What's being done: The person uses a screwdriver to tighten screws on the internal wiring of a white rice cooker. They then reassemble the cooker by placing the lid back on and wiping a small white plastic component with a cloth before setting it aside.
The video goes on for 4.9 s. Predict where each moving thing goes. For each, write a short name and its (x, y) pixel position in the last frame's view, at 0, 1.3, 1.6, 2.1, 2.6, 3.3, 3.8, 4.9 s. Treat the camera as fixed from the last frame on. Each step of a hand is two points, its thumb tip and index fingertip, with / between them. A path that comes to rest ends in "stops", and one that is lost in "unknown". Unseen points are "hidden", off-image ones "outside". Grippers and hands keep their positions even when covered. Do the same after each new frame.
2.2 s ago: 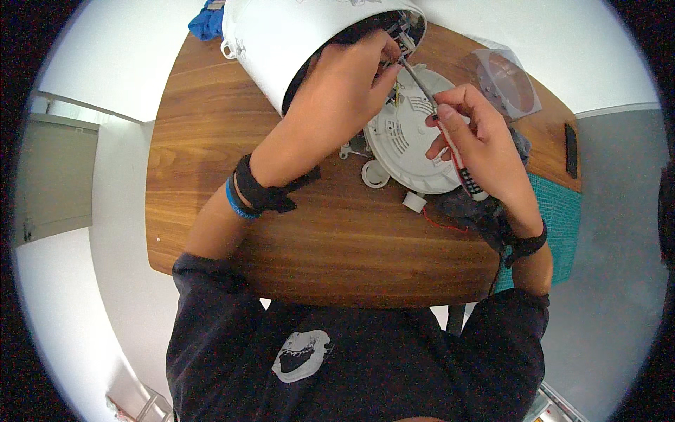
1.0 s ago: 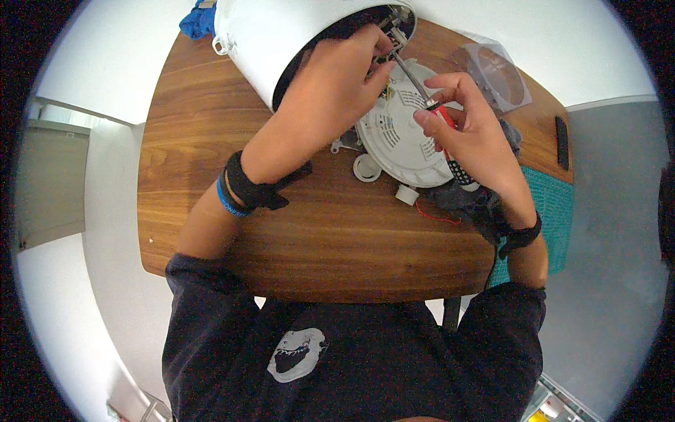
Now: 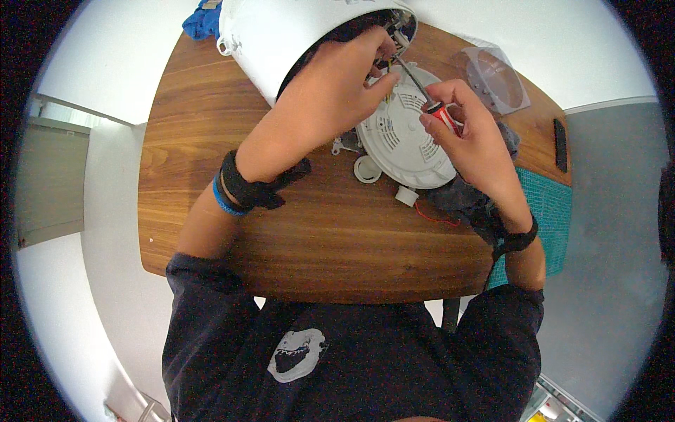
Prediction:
white rice cooker body: (302, 35) (307, 40) (307, 40) (307, 40) (307, 40) (307, 40) (307, 40) (315, 37)
white vented cooker base cover: (411, 127) (411, 127) (411, 127) (424, 119) (433, 106) (422, 107) stops
stars-and-stripes screwdriver: (441, 116) (353, 217) (354, 209) (364, 218) stops
left hand: (393, 78)/(387, 51) (371, 147)/(374, 123) (356, 146)/(348, 129) (345, 145)/(336, 136) (338, 154)/(340, 146) (338, 137)/(342, 133) (338, 127)/(344, 122) (315, 57)/outside
right hand: (424, 113)/(426, 94) (359, 220)/(347, 205) (359, 216)/(345, 204) (412, 176)/(400, 134) (436, 161)/(428, 136) (383, 159)/(366, 146) (389, 137)/(372, 121) (371, 144)/(361, 116)

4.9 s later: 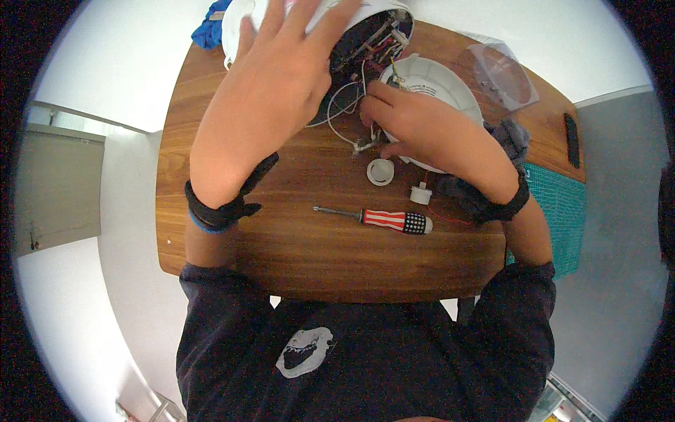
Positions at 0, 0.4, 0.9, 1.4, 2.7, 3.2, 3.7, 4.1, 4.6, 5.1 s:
white rice cooker body: (322, 42) (310, 45) (316, 38) (316, 38) (318, 17) (302, 5) (308, 28) (320, 38) (314, 49) (313, 41)
white vented cooker base cover: (430, 103) (430, 103) (430, 103) (430, 103) (407, 86) (454, 45) outside outside outside outside
left hand: (322, 61)/outside (298, 88)/(331, 17) (296, 102)/(322, 34) (280, 95)/(288, 84) (269, 75)/(248, 47) (266, 68)/(243, 39) (285, 71)/(261, 35) (294, 71)/(273, 27) (281, 52)/outside (289, 43)/outside
right hand: (383, 144)/(371, 117) (384, 148)/(363, 133) (378, 130)/(374, 124) (363, 105)/(361, 95) (436, 91)/(450, 60) (508, 44)/(503, 36) (427, 22)/outside (409, 17)/outside (356, 68)/outside (373, 27)/outside

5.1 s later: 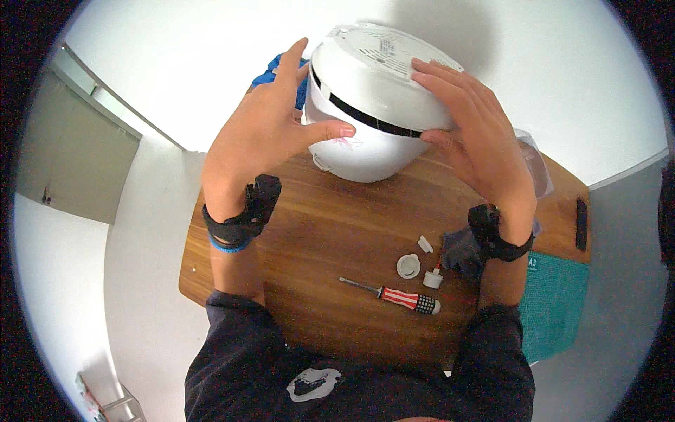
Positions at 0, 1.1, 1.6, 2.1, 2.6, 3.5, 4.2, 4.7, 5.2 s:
white rice cooker body: (367, 132) (363, 136) (362, 139) (367, 160) (368, 157) (362, 155) (361, 146) stops
white vented cooker base cover: (385, 74) (376, 78) (383, 81) (380, 101) (388, 97) (386, 85) (387, 73) (374, 79) (371, 81)
left hand: (349, 134)/(305, 45) (337, 133)/(302, 54) (332, 134)/(301, 48) (332, 167)/(302, 82) (336, 166)/(311, 57) (329, 163)/(299, 59) (336, 156)/(302, 54) (333, 153)/(291, 56) (331, 153)/(292, 56)
right hand: (421, 133)/(414, 74) (395, 145)/(392, 88) (414, 151)/(418, 81) (424, 190)/(425, 80) (431, 176)/(441, 74) (417, 165)/(441, 68) (404, 138)/(441, 66) (395, 142)/(430, 70) (389, 146)/(425, 70)

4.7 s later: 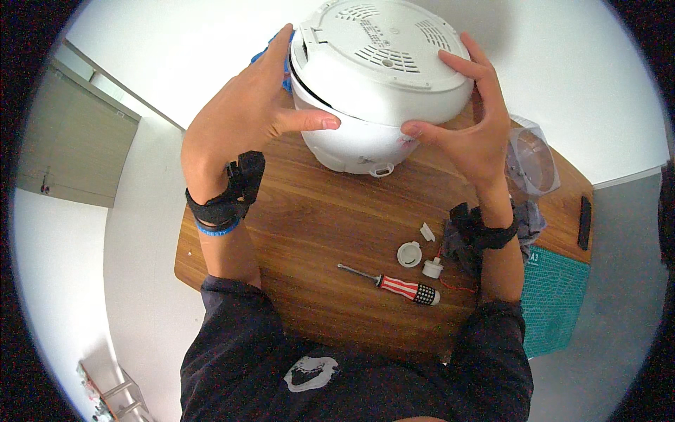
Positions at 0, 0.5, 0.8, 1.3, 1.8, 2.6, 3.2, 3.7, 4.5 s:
white rice cooker body: (364, 129) (363, 131) (360, 131) (358, 120) (357, 112) (364, 109) (348, 127) (353, 128) (348, 133)
white vented cooker base cover: (382, 58) (379, 60) (370, 60) (369, 48) (363, 40) (372, 40) (354, 56) (354, 57) (349, 59)
left hand: (335, 135)/(293, 33) (333, 134)/(294, 33) (322, 128)/(291, 28) (325, 111)/(332, 24) (300, 65)/(329, 32) (314, 61)/(320, 17) (305, 67)/(283, 19) (311, 137)/(315, 24) (308, 140)/(300, 28)
right hand: (402, 125)/(442, 52) (395, 129)/(437, 52) (403, 118)/(428, 51) (416, 108)/(425, 46) (427, 99)/(460, 35) (438, 96)/(429, 40) (405, 122)/(393, 53) (398, 127)/(389, 52) (398, 125)/(386, 51)

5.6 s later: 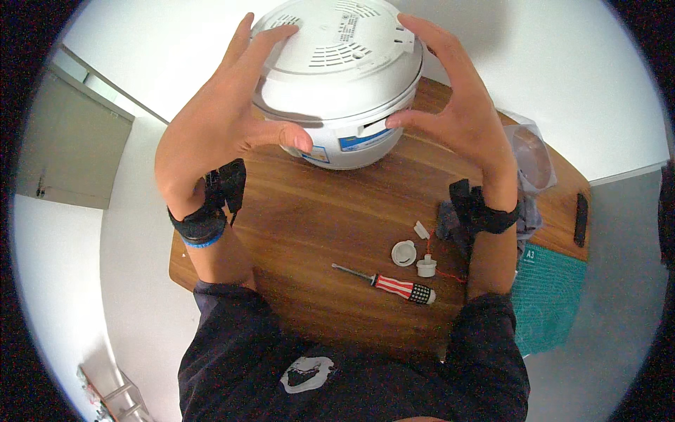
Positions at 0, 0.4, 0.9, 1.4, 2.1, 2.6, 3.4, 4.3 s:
white rice cooker body: (337, 127) (343, 131) (342, 117) (357, 124) (327, 104) (332, 108) (332, 109) (325, 115)
white vented cooker base cover: (335, 55) (339, 59) (350, 44) (369, 49) (327, 33) (333, 40) (331, 41) (326, 44)
left hand: (304, 149)/(294, 24) (285, 131)/(308, 48) (250, 61)/(303, 29) (332, 90)/(331, 26) (300, 76)/(302, 28) (319, 85)/(300, 27) (306, 91)/(291, 20) (300, 114)/(291, 25)
right hand: (388, 125)/(398, 21) (418, 96)/(426, 18) (419, 103)/(427, 22) (391, 121)/(401, 34) (390, 70)/(377, 22) (395, 65)/(381, 23) (396, 67)/(389, 27) (375, 113)/(384, 27)

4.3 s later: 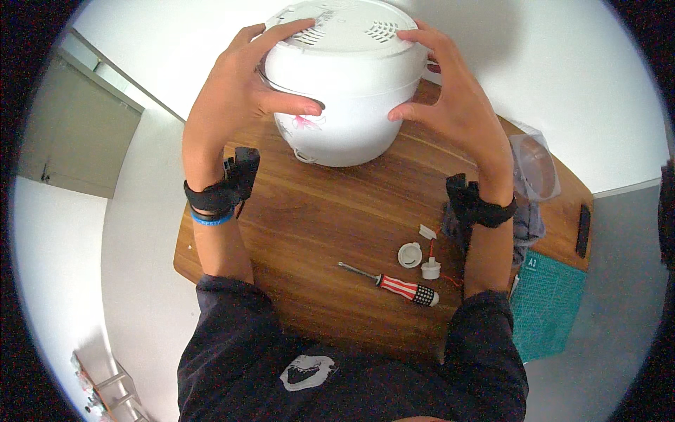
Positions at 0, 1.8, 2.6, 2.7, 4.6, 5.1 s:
white rice cooker body: (340, 114) (347, 125) (344, 111) (345, 113) (349, 140) (359, 139)
white vented cooker base cover: (344, 45) (350, 51) (351, 54) (350, 56) (341, 63) (356, 60)
left hand: (315, 112)/(311, 24) (332, 126)/(352, 55) (338, 122)/(341, 57) (340, 124)/(335, 54) (317, 139)/(287, 62) (369, 139)/(367, 62)
right hand: (388, 115)/(401, 32) (390, 118)/(378, 58) (382, 120)/(375, 73) (383, 121)/(376, 72) (380, 136)/(400, 36) (370, 153)/(400, 42)

